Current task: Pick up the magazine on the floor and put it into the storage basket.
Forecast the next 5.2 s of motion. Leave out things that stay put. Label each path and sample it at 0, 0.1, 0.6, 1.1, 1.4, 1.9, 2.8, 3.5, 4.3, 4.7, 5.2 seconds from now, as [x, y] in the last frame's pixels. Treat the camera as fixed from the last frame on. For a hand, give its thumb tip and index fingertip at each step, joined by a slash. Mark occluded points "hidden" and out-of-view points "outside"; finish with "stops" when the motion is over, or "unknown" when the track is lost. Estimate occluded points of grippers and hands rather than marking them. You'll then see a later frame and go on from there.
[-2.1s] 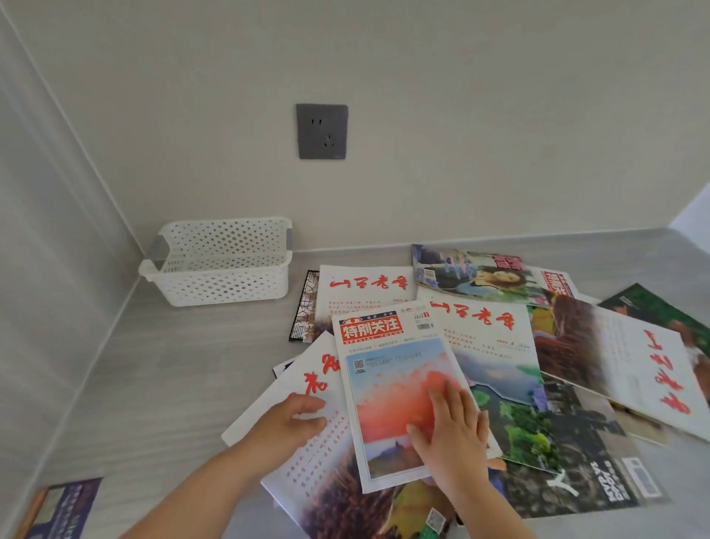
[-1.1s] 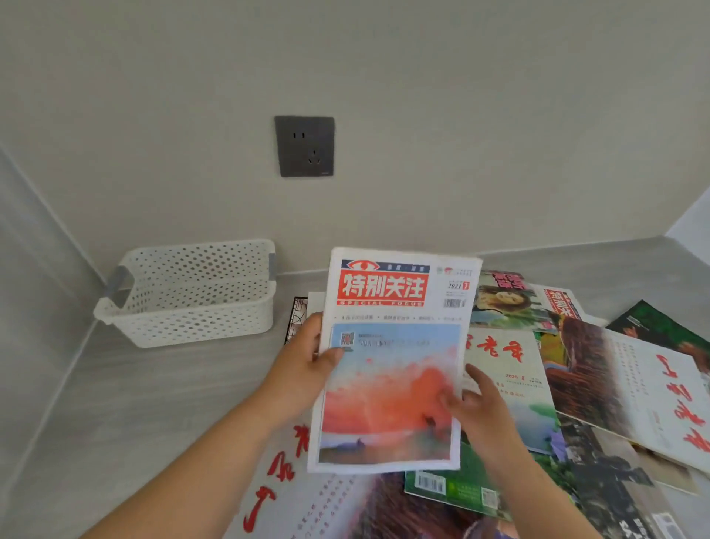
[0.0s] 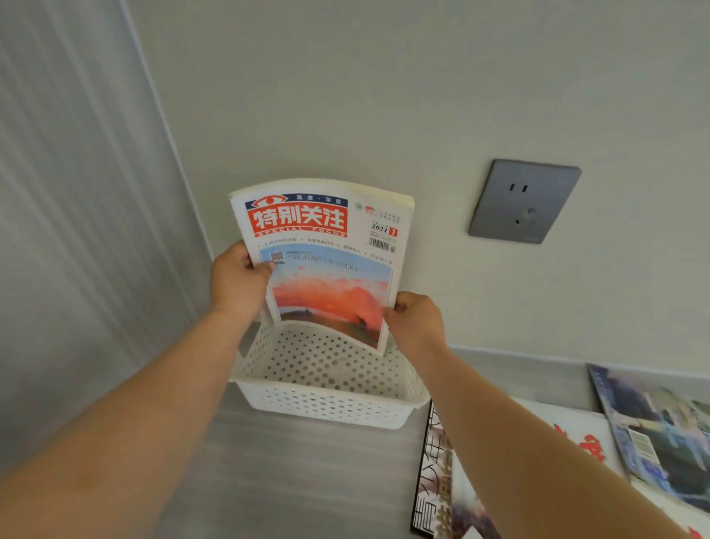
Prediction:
white magazine with red calligraphy and green lake cover: outside outside outside outside outside outside outside [347, 237] [340, 271] [348, 282] [348, 282]
left hand: [271, 258]/[272, 245] [270, 261]/[272, 248] [278, 263]/[263, 260] [289, 335]/[283, 307] outside outside outside [253, 271]/[257, 253] [269, 279]/[260, 271] [259, 327]/[257, 309] outside
right hand: [389, 313]/[380, 322] [385, 311]/[374, 319] [403, 298]/[410, 282] [529, 434]/[516, 400] outside outside outside [450, 253]/[442, 259] [413, 267]/[416, 265] [439, 313]/[458, 275] outside

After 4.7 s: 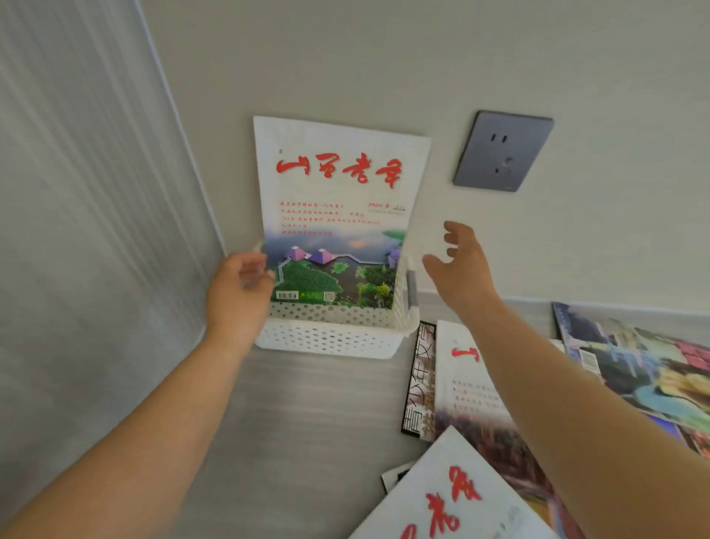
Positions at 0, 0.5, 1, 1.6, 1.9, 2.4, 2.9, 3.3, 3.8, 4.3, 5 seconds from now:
white magazine with red calligraphy and autumn forest cover: [455, 506] outside outside [484, 416] [386, 199] [339, 225] [341, 225] [335, 225] [341, 227] stops
white magazine with red calligraphy and autumn forest cover: [477, 411] [477, 411] [477, 411] [477, 411] [477, 411] [477, 411] [477, 411] [477, 411] [477, 411] [504, 428] [524, 419]
left hand: [266, 269]/[261, 254] outside outside [329, 389]/[339, 387] [240, 147]/[221, 127] [256, 190]/[252, 174] [259, 185]/[237, 156] [273, 210]/[265, 191] [333, 421]/[349, 393] [470, 456]/[459, 441] [478, 442]/[476, 388]
right hand: [426, 253]/[443, 220] outside outside [600, 507]/[573, 462] [487, 290]/[477, 284] [408, 282]/[397, 286] [395, 265]/[408, 244] [391, 265]/[408, 235] [522, 390]/[512, 356] outside/[626, 511] outside/[632, 522]

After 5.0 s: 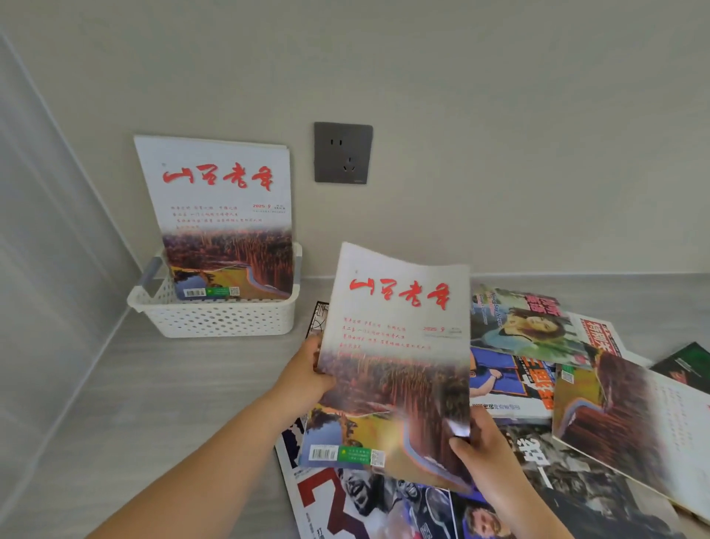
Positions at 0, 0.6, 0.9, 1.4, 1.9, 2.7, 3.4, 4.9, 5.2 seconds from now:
white magazine with red calligraphy and autumn forest cover: [394, 367] [279, 212] [207, 182] [210, 226] [211, 217] [185, 242] stops
white NBA magazine with a large number 3: [355, 500] [355, 500] [355, 500] [355, 500] [355, 500] [355, 500] [371, 528] [245, 233] [235, 168]
left hand: [331, 377]/[335, 338] [178, 213]/[190, 196] [139, 192]/[144, 180] [159, 235]/[164, 229] [162, 241]/[166, 239] [215, 364]/[224, 345] [297, 482]/[305, 479] [101, 239]/[86, 212] [112, 160]/[107, 132]
right hand: [457, 445]/[446, 418] [330, 293]/[327, 285] [291, 244]/[287, 249] [282, 256]/[275, 257] [277, 249]/[283, 230] [359, 332]/[351, 310] [414, 507]/[423, 501] [313, 278]/[304, 281] [299, 205]/[289, 198]

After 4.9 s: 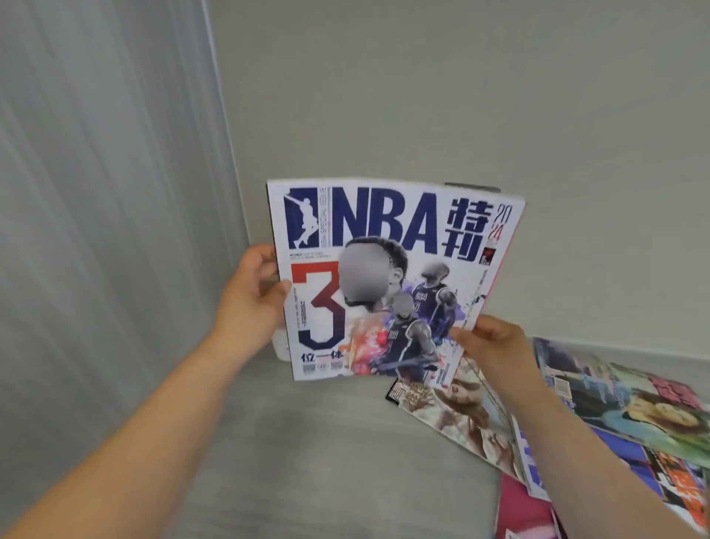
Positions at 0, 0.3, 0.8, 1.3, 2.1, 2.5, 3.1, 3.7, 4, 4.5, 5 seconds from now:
white NBA magazine with a large number 3: [383, 280] [373, 223] [341, 245] [351, 276] [352, 263] [348, 263] stops
NBA magazine with three players in blue jerseys: [621, 467] [621, 467] [621, 467] [621, 467] [621, 467] [621, 467] [621, 467] [621, 467] [577, 445] [550, 421] [476, 386]
left hand: [286, 277]/[291, 256] [291, 211]/[290, 189] [275, 226]/[270, 208] [293, 254]/[282, 234] [298, 254]/[294, 241] [292, 257]/[288, 249] [400, 366]/[412, 362] [536, 438]/[517, 427] [540, 436]/[523, 436] [503, 419]/[514, 418] [430, 363]/[445, 372]
right hand: [446, 330]/[443, 334] [429, 258]/[422, 251] [388, 272]/[388, 274] [387, 270]/[401, 259] [394, 259]/[395, 253] [403, 275]/[408, 262] [575, 407]/[562, 392] [638, 493]/[622, 518] [643, 494]/[624, 519] [645, 475]/[633, 440] [544, 376]/[551, 320]

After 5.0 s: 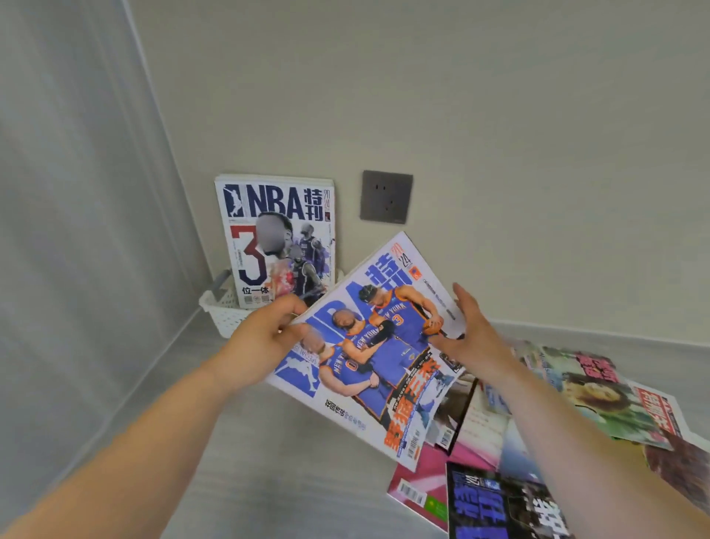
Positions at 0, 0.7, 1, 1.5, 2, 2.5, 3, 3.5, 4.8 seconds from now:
NBA magazine with three players in blue jerseys: [375, 350] [310, 203] [274, 209] [282, 248] [288, 253] [278, 247] [281, 196] stops
English magazine with pink title and woman in blue: [588, 395] [588, 395] [588, 395] [588, 395] [588, 395] [588, 395] [588, 395] [544, 398] [527, 368]
left hand: [308, 321]/[311, 325] [203, 205]/[211, 184] [194, 185]/[199, 171] [218, 226]/[225, 217] [227, 237]/[218, 217] [232, 252]/[227, 241] [340, 359]/[347, 355] [489, 356]/[489, 354] [494, 324]/[488, 323]
right hand: [427, 338]/[441, 290] [333, 219]/[328, 213] [296, 213]/[291, 209] [301, 261]/[302, 259] [316, 260]/[338, 248] [329, 273]/[353, 255] [500, 404]/[523, 378] [537, 435]/[535, 456] [542, 453]/[550, 425]

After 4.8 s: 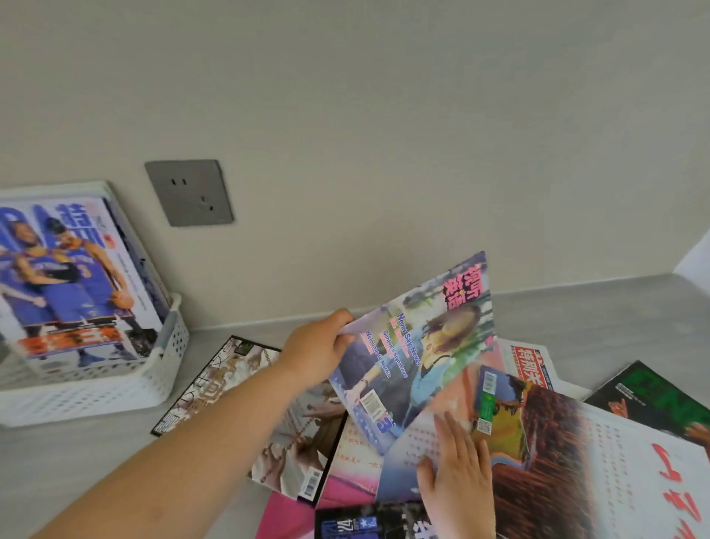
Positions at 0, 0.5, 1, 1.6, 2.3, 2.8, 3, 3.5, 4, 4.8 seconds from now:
English magazine with pink title and woman in blue: [416, 350] [275, 298] [59, 273] [77, 305] [41, 299] stops
black-bordered mystery magazine with girl surrounded by hands: [266, 417] [266, 417] [266, 417] [266, 417] [266, 417] [266, 417] [266, 417] [275, 397] [299, 354] [46, 272]
left hand: [350, 326]/[347, 324] [107, 368]/[102, 341] outside outside outside [130, 505]/[148, 471] [165, 480]/[173, 457] [223, 412]/[228, 422] [215, 382]/[213, 366] outside
right hand: [421, 462]/[431, 421] [258, 366]/[245, 365] [61, 298]/[53, 300] [113, 307]/[109, 307] [149, 341]/[170, 303] [299, 451]/[325, 410] [304, 453]/[329, 411] [286, 474]/[332, 411] [315, 418]/[366, 383] [87, 313]/[90, 317]

